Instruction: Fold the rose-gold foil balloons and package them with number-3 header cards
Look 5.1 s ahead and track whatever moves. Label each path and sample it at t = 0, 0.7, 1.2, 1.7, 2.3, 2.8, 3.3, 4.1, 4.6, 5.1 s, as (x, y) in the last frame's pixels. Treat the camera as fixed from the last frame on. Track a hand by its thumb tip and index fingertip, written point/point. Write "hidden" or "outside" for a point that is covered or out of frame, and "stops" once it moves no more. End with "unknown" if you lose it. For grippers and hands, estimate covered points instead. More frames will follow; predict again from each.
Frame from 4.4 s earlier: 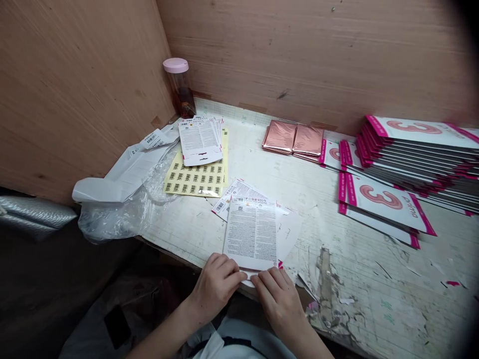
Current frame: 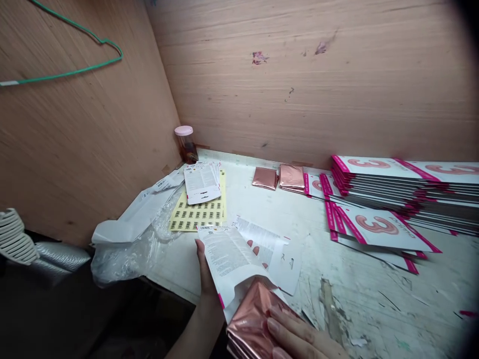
white and pink number-3 card sleeve: (234, 267) (263, 287) (255, 278) (249, 281) (248, 280) (247, 280) (248, 281) (249, 282) (255, 284) (255, 282)
left hand: (200, 239)/(239, 235) (235, 249)/(273, 261) (240, 247)/(227, 227) (250, 287)/(252, 258) (250, 287)/(252, 259) unknown

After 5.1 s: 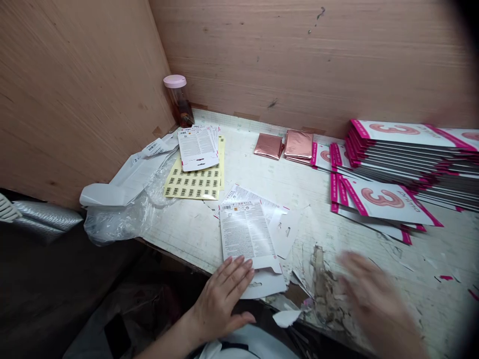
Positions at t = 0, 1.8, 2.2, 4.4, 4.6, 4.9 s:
white and pink number-3 card sleeve: (249, 246) (253, 264) (401, 192) (397, 194) stops
white and pink number-3 card sleeve: (278, 223) (278, 223) (256, 217) (230, 225) (231, 237) (241, 237)
folded rose-gold foil balloon: (299, 144) (299, 144) (299, 144) hidden hidden (251, 295)

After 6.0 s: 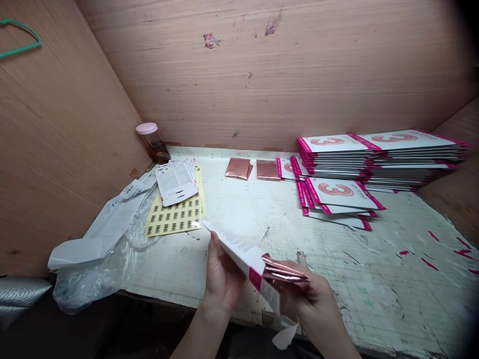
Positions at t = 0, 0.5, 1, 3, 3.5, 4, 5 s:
white and pink number-3 card sleeve: (241, 261) (242, 244) (246, 262) (255, 298) (253, 277) (249, 255) (245, 258)
folded rose-gold foil balloon: (284, 273) (290, 283) (283, 329) hidden hidden hidden hidden
left hand: (216, 231)/(235, 231) (235, 242)/(234, 233) (235, 250)/(240, 237) (233, 250)/(227, 233) (217, 242)/(211, 225) (242, 246)/(241, 225) (248, 257)/(250, 235)
right hand: (273, 278)/(263, 269) (278, 270)/(303, 254) (275, 303)/(263, 296) unknown

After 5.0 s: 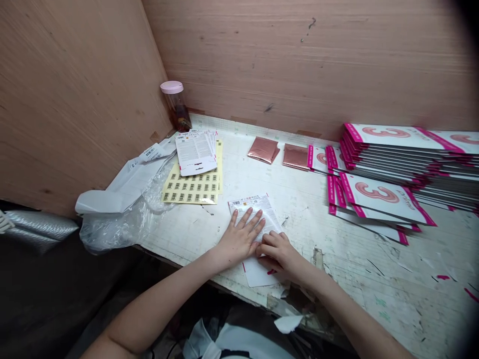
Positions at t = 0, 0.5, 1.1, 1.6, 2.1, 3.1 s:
white and pink number-3 card sleeve: (256, 241) (256, 240) (254, 243) (245, 243) (253, 256) (395, 192)
left hand: (260, 241)/(265, 220) (260, 241)/(266, 221) (254, 316)/(257, 264) (231, 277)/(233, 276) (233, 277)/(227, 273) (208, 167)/(206, 162)
right hand: (260, 256)/(260, 258) (261, 251)/(263, 258) (287, 289)/(274, 266) (260, 283)/(255, 286) (263, 277)/(266, 276) unknown

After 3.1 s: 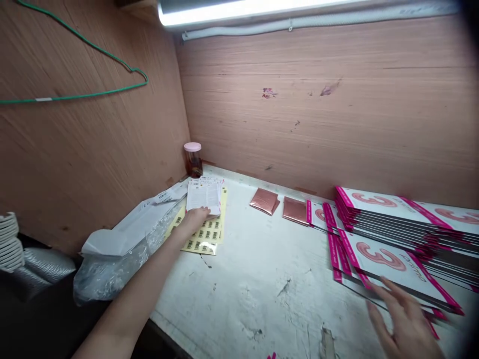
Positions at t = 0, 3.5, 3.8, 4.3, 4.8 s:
white and pink number-3 card sleeve: (203, 197) (228, 303) (231, 307) (238, 308) (244, 309)
folded rose-gold foil balloon: (264, 200) hidden outside outside outside
left hand: (213, 214)/(212, 209) (201, 264)/(243, 266) (204, 264)/(244, 270) (212, 265)/(251, 274) (220, 264)/(255, 274)

